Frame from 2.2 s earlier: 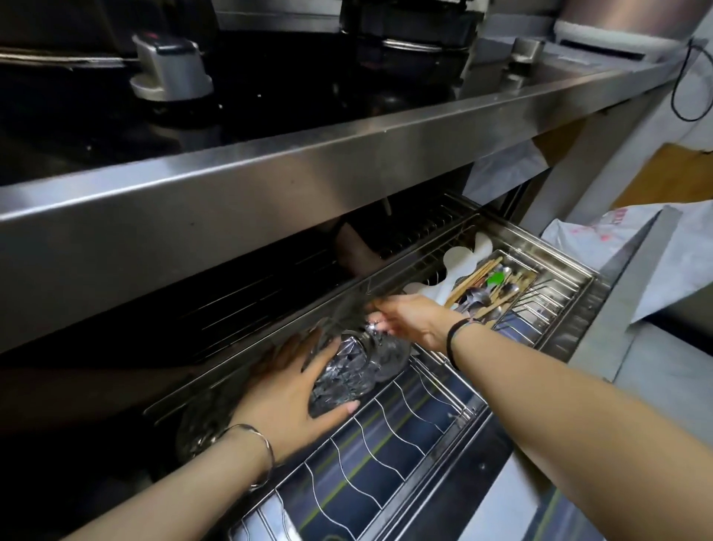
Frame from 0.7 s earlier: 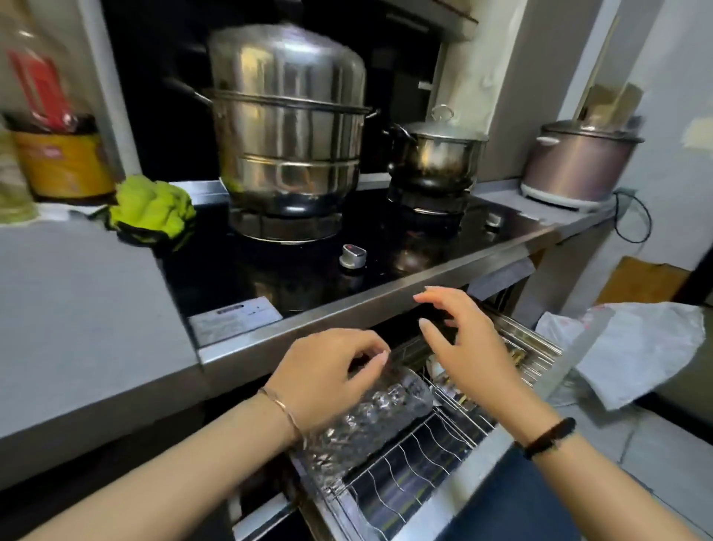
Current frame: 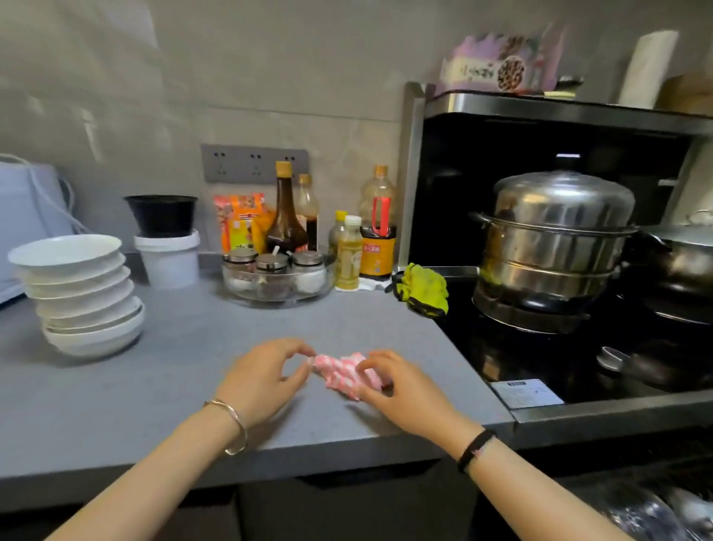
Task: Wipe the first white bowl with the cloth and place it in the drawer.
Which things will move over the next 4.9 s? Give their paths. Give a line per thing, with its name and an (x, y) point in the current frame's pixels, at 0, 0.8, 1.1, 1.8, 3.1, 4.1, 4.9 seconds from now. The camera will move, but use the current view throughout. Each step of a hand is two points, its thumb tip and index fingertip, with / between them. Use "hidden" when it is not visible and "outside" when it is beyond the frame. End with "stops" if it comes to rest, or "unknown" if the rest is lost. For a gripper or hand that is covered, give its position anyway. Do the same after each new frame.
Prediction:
pink and white striped cloth: (345, 374) (211, 311) (151, 308) (154, 302) (304, 287) (362, 281) (344, 320)
white bowl with patterned rim: (67, 257) (67, 257) (67, 257) (101, 254) (242, 250) (300, 241) (338, 314)
stack of white bowls: (87, 312) (87, 312) (87, 312) (111, 308) (251, 298) stops
left hand: (312, 359)/(316, 353) (86, 291)/(19, 247) (9, 250)/(37, 281) (58, 243)/(111, 275) (257, 260)/(254, 241) (285, 206)/(301, 215) (329, 279)/(338, 315)
right hand: (352, 384)/(355, 366) (221, 292)/(201, 297) (122, 251)/(149, 285) (123, 243)/(128, 270) (304, 245)/(297, 267) (372, 237)/(348, 252) (352, 296)/(343, 276)

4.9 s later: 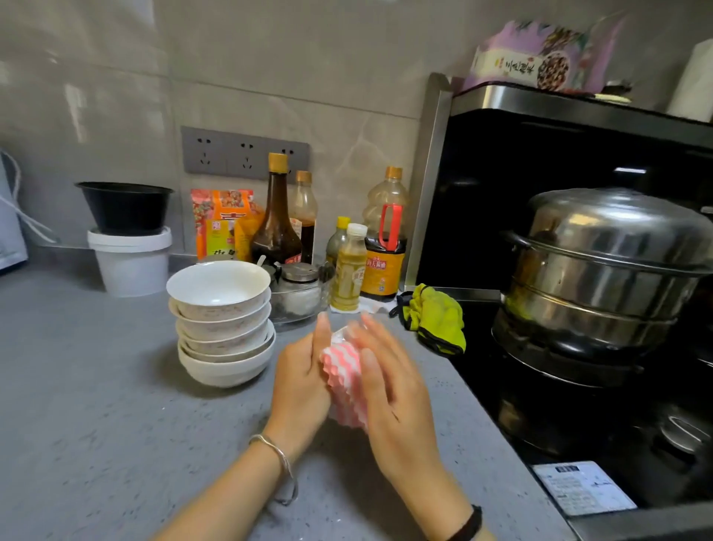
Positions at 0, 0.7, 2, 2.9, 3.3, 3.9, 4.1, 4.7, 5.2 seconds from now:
pink and white striped cloth: (346, 382) (361, 351) (412, 367) outside outside outside outside outside (450, 531)
white bowl with patterned rim: (338, 368) (336, 374) (362, 411) outside outside outside outside outside outside
left hand: (328, 317)/(337, 367) (307, 313)/(323, 368) (325, 324)/(316, 394) (252, 512)/outside (252, 517)/outside (332, 516)/outside (292, 479)/outside (274, 493)/outside (244, 462)/(316, 526)
right hand: (361, 348)/(348, 314) (361, 309)/(350, 291) (398, 323)/(393, 361) outside/(294, 453) (369, 515)/outside (420, 464)/outside (387, 518)/(343, 477) outside/(297, 443) (429, 434)/(384, 506)

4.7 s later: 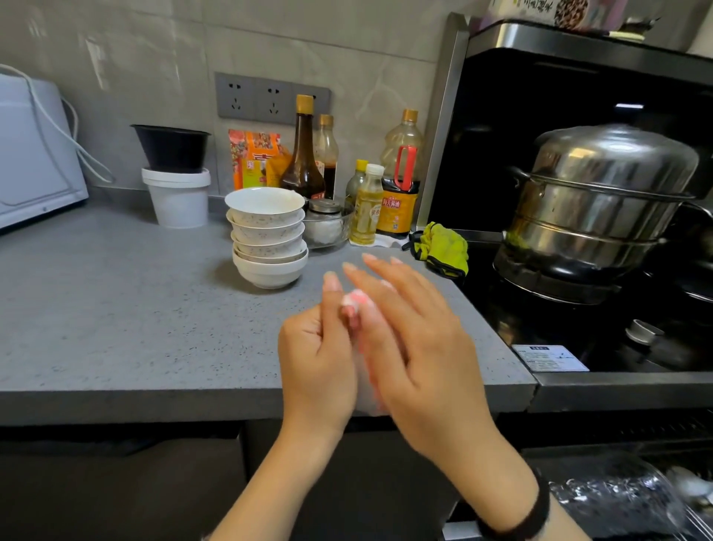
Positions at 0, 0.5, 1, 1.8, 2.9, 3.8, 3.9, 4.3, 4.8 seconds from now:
pink and white striped cloth: (359, 318) (439, 317) (407, 304) (400, 324) (379, 321) (452, 308) (449, 302) (402, 314) (375, 314)
white bowl with patterned rim: (365, 379) (381, 343) (384, 349) (375, 352) (363, 343) (393, 335) (396, 335) (374, 336) (366, 337)
left hand: (334, 277)/(367, 347) (309, 280)/(354, 319) (355, 249)/(339, 336) (315, 275)/(346, 331) (321, 261)/(354, 324) (327, 262)/(372, 321) (333, 251)/(355, 326) (334, 256)/(355, 323) (335, 253)/(369, 305)
right hand: (362, 298)/(343, 263) (429, 271)/(398, 296) (408, 250)/(390, 312) (383, 271)/(359, 286) (389, 289)/(368, 243) (441, 258)/(410, 292) (446, 250)/(421, 297) (411, 272)/(386, 237) (391, 284)/(368, 239)

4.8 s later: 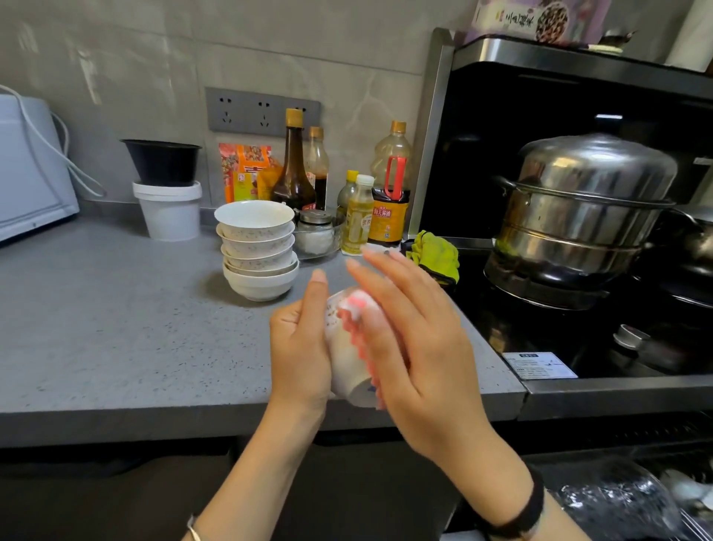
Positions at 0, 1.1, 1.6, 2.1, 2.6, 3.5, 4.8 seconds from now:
pink and white striped cloth: (359, 329) (395, 359) (334, 404) (341, 397) (342, 388) (343, 345) (348, 359)
white bowl with patterned rim: (351, 351) (363, 355) (337, 366) (361, 357) (362, 335) (358, 316) (366, 329)
left hand: (321, 269)/(353, 320) (342, 339)/(381, 334) (300, 355)/(344, 348) (322, 335)/(339, 327) (330, 309)/(345, 297) (329, 287)/(341, 280) (343, 297)/(353, 296)
right hand: (373, 299)/(351, 255) (406, 318)/(382, 319) (341, 420)/(330, 380) (336, 487)/(296, 386) (349, 426)/(319, 341) (362, 367)/(330, 332) (367, 387)/(332, 347)

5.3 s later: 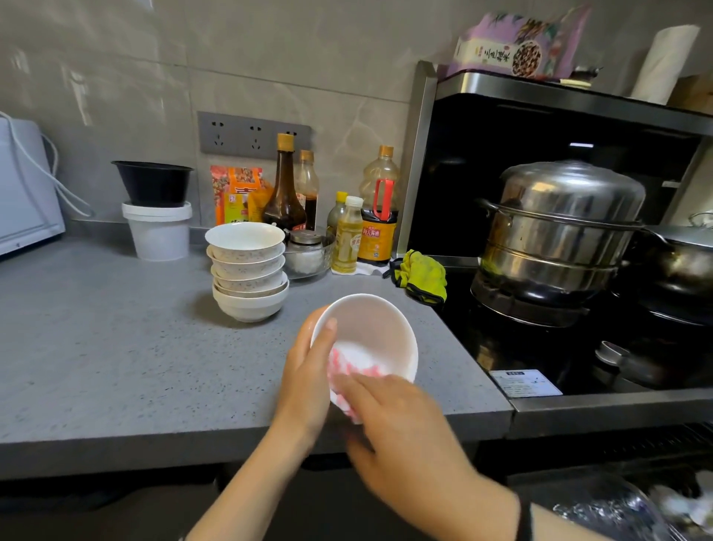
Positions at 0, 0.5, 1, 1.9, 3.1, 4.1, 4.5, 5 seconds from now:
pink and white striped cloth: (348, 377) (360, 366) (359, 348) (308, 328) (320, 319) (327, 323) (322, 318) (337, 334)
white bowl with patterned rim: (363, 350) (361, 345) (347, 363) (341, 302) (341, 285) (346, 305) (339, 299) (344, 308)
left hand: (333, 319)/(351, 308) (346, 335)/(355, 328) (332, 327)/(338, 318) (322, 305)/(310, 277) (323, 282)/(324, 254) (325, 271)/(342, 275) (312, 265)/(331, 267) (319, 272)/(341, 292)
right hand: (356, 443)/(329, 372) (371, 380)/(356, 369) (391, 357)/(358, 337) (320, 357)/(306, 345) (330, 350)/(315, 323) (331, 405)/(321, 335) (303, 376)/(308, 320) (316, 343)/(331, 341)

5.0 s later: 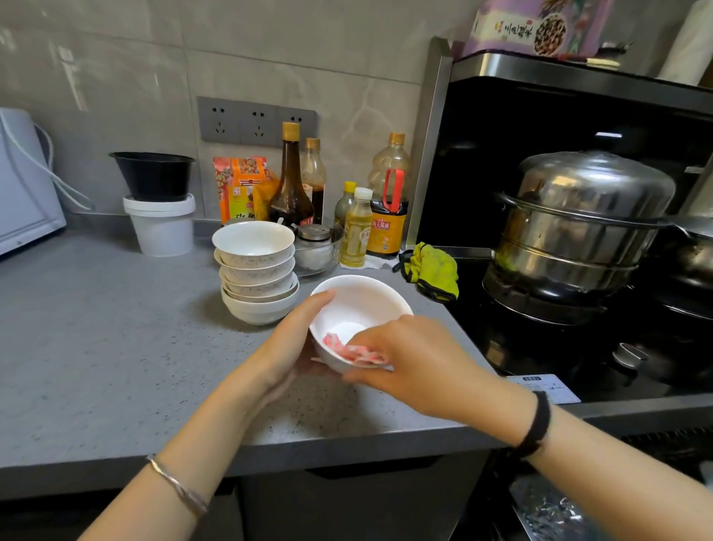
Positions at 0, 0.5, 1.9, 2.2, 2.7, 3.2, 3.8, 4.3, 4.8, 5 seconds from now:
pink and white striped cloth: (354, 351) (433, 313) (341, 323) (339, 334) (340, 330) (371, 313) (404, 372) stops
white bowl with patterned rim: (360, 320) (361, 333) (334, 323) (328, 327) (326, 347) (338, 361) (347, 378) (588, 505) outside outside
left hand: (334, 284)/(356, 302) (315, 288)/(367, 296) (301, 288)/(337, 295) (286, 294)/(325, 302) (301, 295)/(335, 303) (300, 311)/(324, 321) (327, 327)/(351, 331) (564, 446)/(577, 453) outside outside
right hand: (334, 364)/(348, 358) (405, 300)/(385, 287) (327, 342)/(336, 285) (321, 356)/(335, 298) (314, 352)/(314, 296) (369, 291)/(350, 307) (402, 330)/(391, 316) (655, 500)/(581, 453) outside outside

